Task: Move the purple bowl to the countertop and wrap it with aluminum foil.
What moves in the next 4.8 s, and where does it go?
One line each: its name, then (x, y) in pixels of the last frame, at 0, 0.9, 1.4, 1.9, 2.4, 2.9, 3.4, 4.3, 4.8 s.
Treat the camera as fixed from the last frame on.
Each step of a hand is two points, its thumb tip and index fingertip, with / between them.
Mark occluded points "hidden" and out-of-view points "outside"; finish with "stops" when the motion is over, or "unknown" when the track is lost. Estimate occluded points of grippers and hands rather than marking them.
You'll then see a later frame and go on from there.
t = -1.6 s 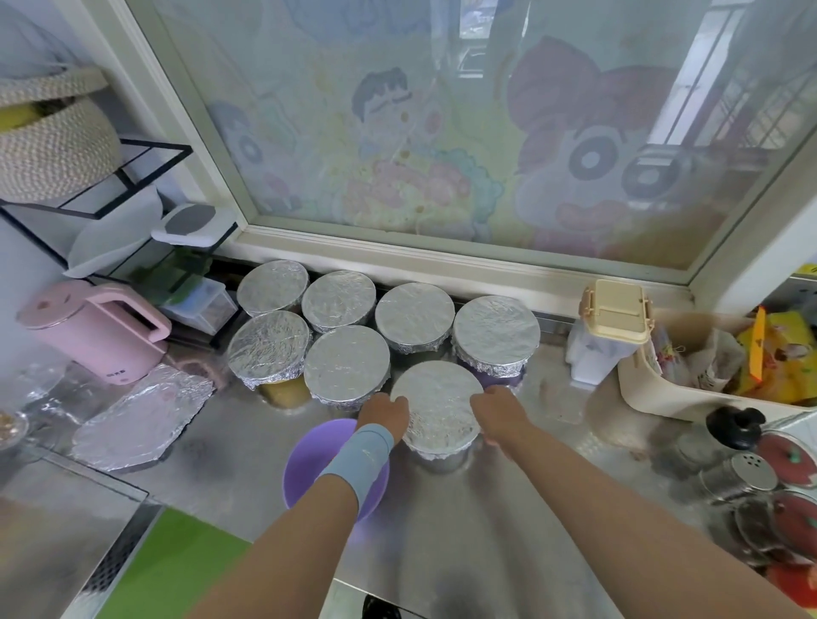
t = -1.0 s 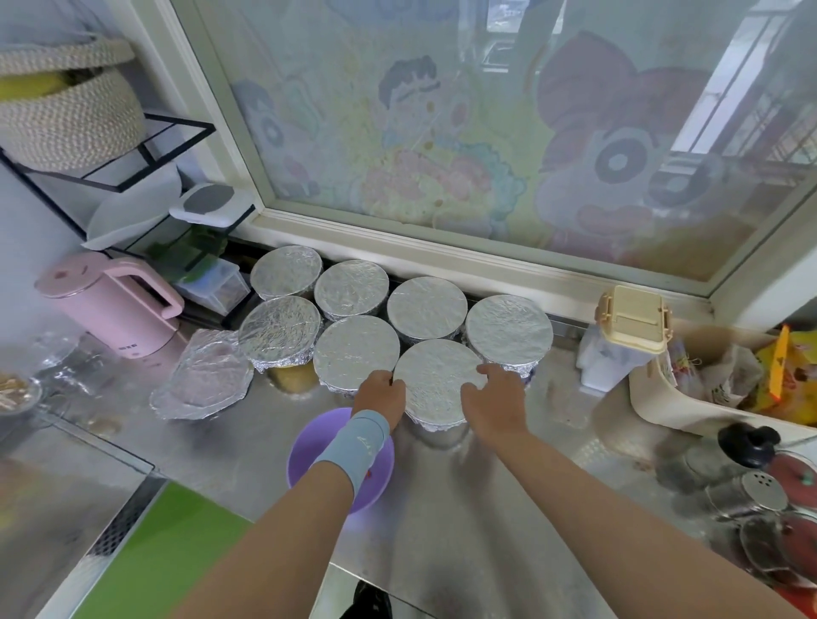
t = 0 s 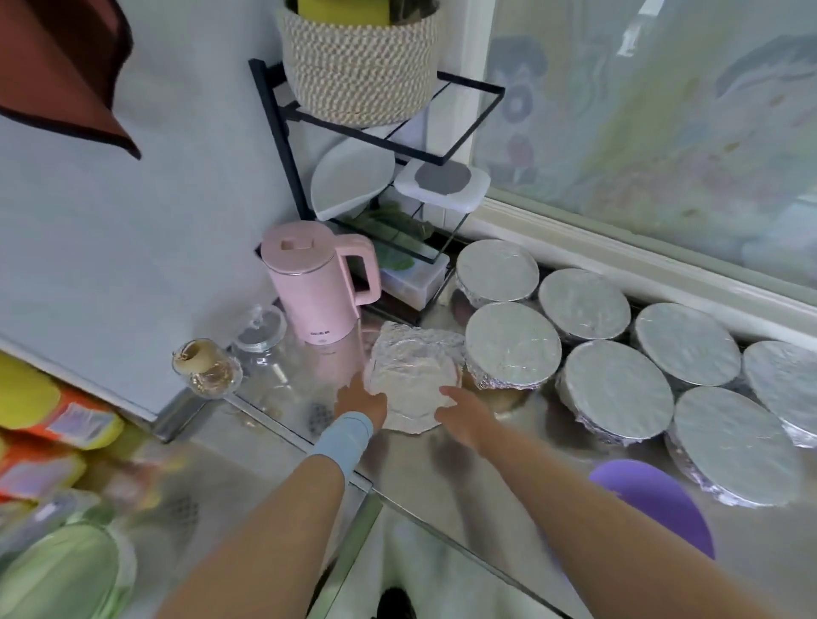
aluminum foil sheet: (412, 378) (490, 452) (732, 520) (700, 576) (683, 566) (680, 551) (677, 556) (705, 543) (683, 566)
left hand: (378, 395)/(355, 372) (419, 402)/(414, 381) (595, 486)/(591, 496) (579, 513)/(576, 503) (634, 509)/(644, 485) (641, 561)/(628, 459) (620, 613)/(624, 539) (613, 483)/(607, 469) (605, 513)/(597, 464)
right hand: (437, 416)/(438, 396) (529, 397)/(534, 389) (767, 477)/(786, 509) (750, 554)/(761, 547) (733, 533)/(725, 548) (708, 487)/(700, 488) (714, 516)/(703, 485) (744, 529)/(742, 543) (732, 579)/(713, 571)

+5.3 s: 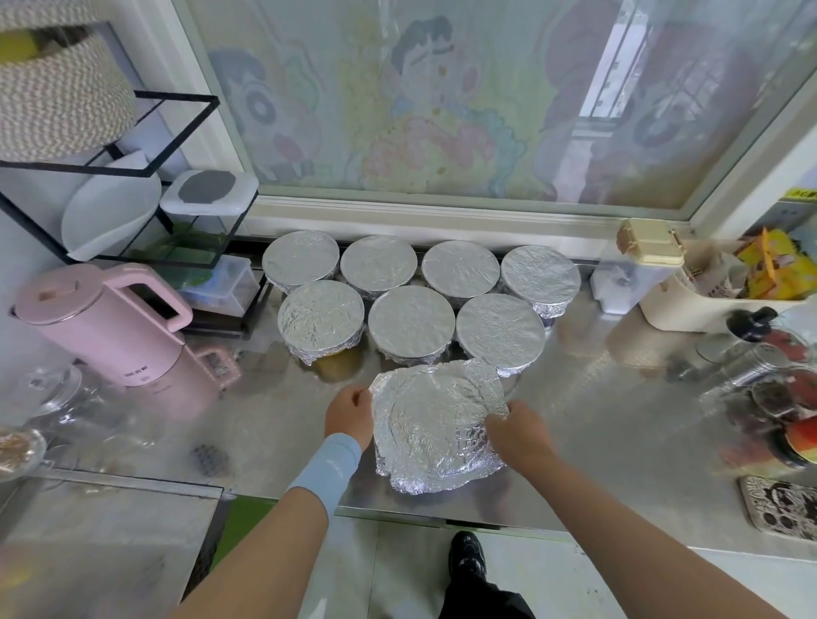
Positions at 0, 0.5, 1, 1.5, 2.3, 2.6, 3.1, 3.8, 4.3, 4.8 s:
left hand: (363, 394)/(369, 397) (421, 398)/(434, 383) (430, 403)/(418, 372) (423, 400)/(414, 376) (455, 465)/(429, 397) (445, 498)/(426, 399) (443, 497)/(427, 397) (399, 411)/(402, 395) (421, 385)/(426, 375) (422, 385)/(422, 380)
right hand: (493, 421)/(496, 415) (496, 420)/(504, 375) (463, 409)/(466, 376) (470, 400)/(466, 385) (452, 415)/(450, 382) (446, 480)/(450, 396) (450, 496)/(448, 405) (471, 409)/(472, 386) (456, 392)/(448, 378) (448, 387)/(445, 383)

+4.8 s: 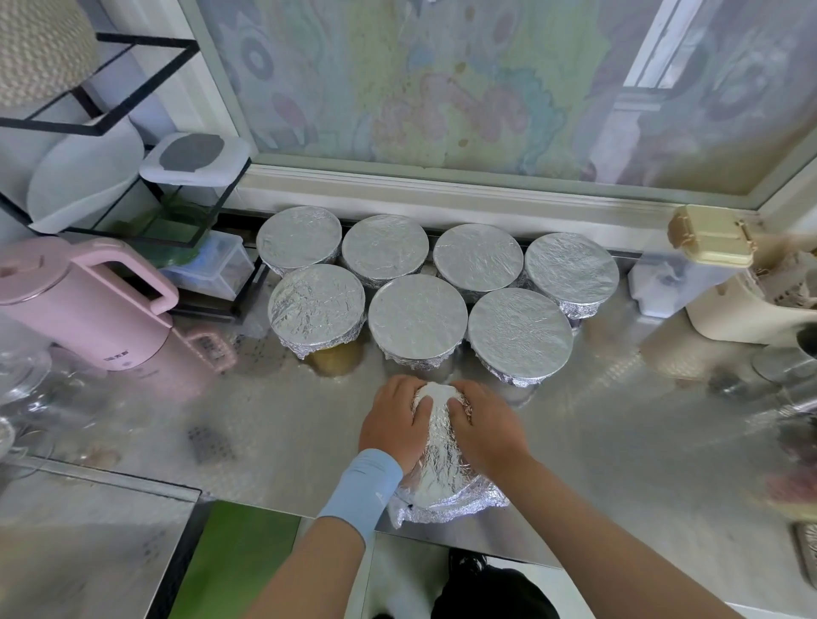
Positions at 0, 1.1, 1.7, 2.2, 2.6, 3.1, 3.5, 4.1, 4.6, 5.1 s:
aluminum foil sheet: (440, 452) (442, 464) (439, 448) (439, 445) (439, 442) (439, 442) (436, 428) (442, 436) (441, 440) (431, 469)
purple bowl: (440, 461) (442, 481) (439, 469) (439, 467) (438, 464) (437, 466) (441, 456) (441, 453) (440, 453) (431, 477)
left hand: (424, 394)/(425, 386) (438, 512)/(435, 425) (423, 507)/(436, 470) (413, 505)/(430, 490) (422, 523)/(428, 467) (410, 501)/(424, 484) (438, 503)/(446, 446) (411, 427)/(403, 387) (426, 378)/(422, 355) (407, 394)/(402, 401)
right hand: (454, 397)/(451, 391) (443, 511)/(450, 425) (459, 512)/(449, 448) (470, 503)/(448, 456) (474, 504)/(454, 453) (467, 506)/(455, 482) (478, 495)/(461, 448) (481, 442)/(489, 456) (478, 393)/(479, 413) (450, 400)/(454, 417)

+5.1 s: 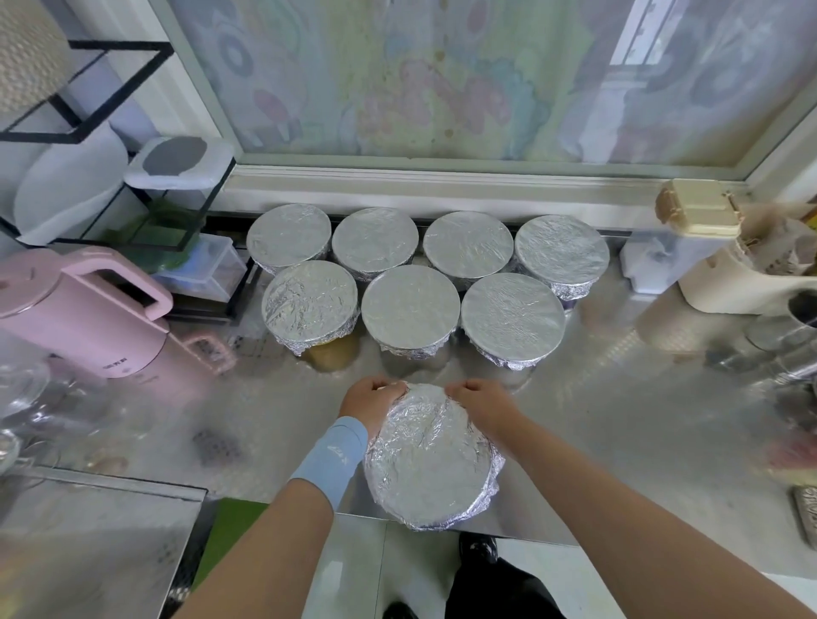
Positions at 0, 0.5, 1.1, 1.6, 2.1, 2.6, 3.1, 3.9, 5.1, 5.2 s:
left hand: (403, 383)/(399, 390) (418, 400)/(427, 386) (408, 393)/(416, 391) (409, 422)/(414, 394) (385, 422)/(401, 403) (397, 411)/(410, 383) (397, 398)/(412, 388) (432, 380)/(438, 376) (429, 384)/(435, 386) (427, 382)/(434, 385)
right hand: (446, 387)/(452, 403) (457, 382)/(456, 396) (451, 400)/(443, 401) (459, 424)/(457, 400) (468, 442)/(475, 414) (472, 429)/(478, 401) (466, 413)/(460, 395) (448, 384)/(442, 388) (456, 391)/(450, 389) (454, 391)/(448, 388)

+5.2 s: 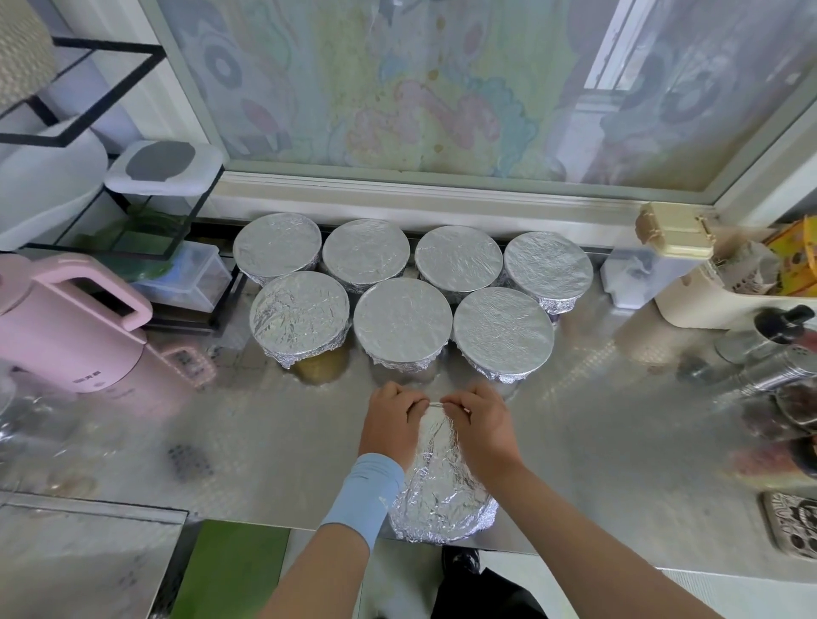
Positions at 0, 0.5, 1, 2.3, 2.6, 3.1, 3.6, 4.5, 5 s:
aluminum foil sheet: (440, 472) (445, 474) (451, 477) (453, 465) (455, 466) (458, 464) (462, 463) stops
purple bowl: (440, 479) (445, 481) (451, 483) (453, 472) (455, 472) (458, 470) (463, 470) stops
left hand: (422, 396)/(428, 399) (426, 399)/(431, 399) (412, 403)/(416, 404) (403, 406)/(410, 407) (429, 392)/(437, 390) (427, 397)/(438, 390) (435, 394)/(440, 388) (425, 397)/(435, 399) (447, 391)/(453, 394)
right hand: (448, 405)/(442, 402) (453, 403)/(448, 405) (456, 407)/(454, 406) (453, 396)/(450, 397) (452, 400)/(449, 399) (457, 396)/(453, 395) (458, 401)/(457, 395) (463, 393)/(461, 396) (466, 393)/(460, 395)

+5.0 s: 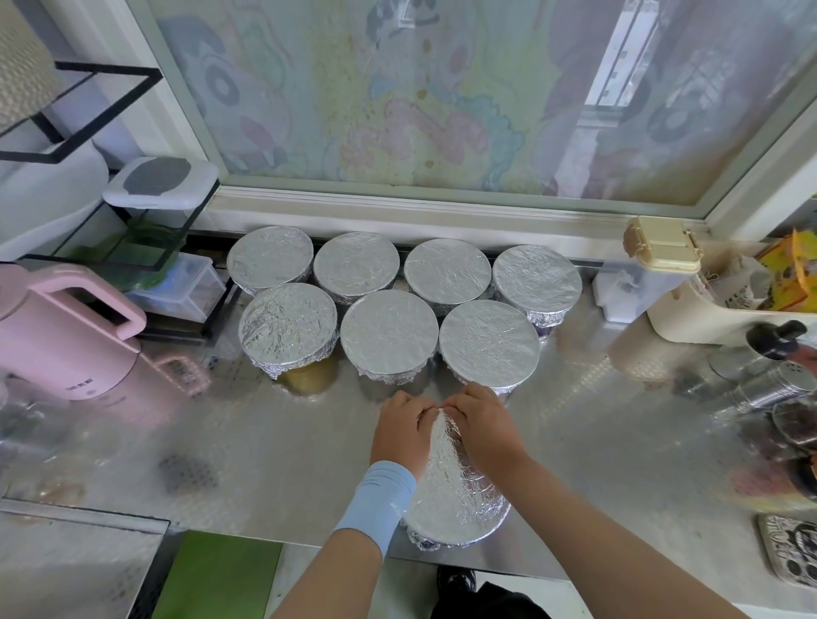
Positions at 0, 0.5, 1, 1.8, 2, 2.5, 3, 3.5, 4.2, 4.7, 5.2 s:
aluminum foil sheet: (449, 480) (450, 482) (453, 482) (453, 483) (455, 483) (460, 480) (462, 479) (466, 480) (470, 482) stops
purple bowl: (449, 486) (450, 488) (453, 489) (453, 489) (454, 489) (460, 486) (462, 486) (466, 486) (469, 488) stops
left hand: (429, 404)/(436, 406) (413, 414)/(424, 412) (421, 411)/(433, 396) (438, 401)/(444, 392) (441, 398)/(447, 403) (436, 405)/(444, 407) (449, 404)/(454, 405) (433, 408)/(440, 408) (437, 407)/(448, 406) (451, 402)/(457, 410) (456, 401)/(461, 408)
right hand: (449, 406)/(444, 407) (455, 410)/(451, 411) (457, 410)/(454, 406) (463, 412)/(460, 415) (460, 412)/(456, 416) (464, 411)/(461, 414) (464, 411)/(464, 412) (465, 410)/(465, 412) (471, 414)/(473, 414) (468, 415)/(468, 414) (485, 415)/(479, 418)

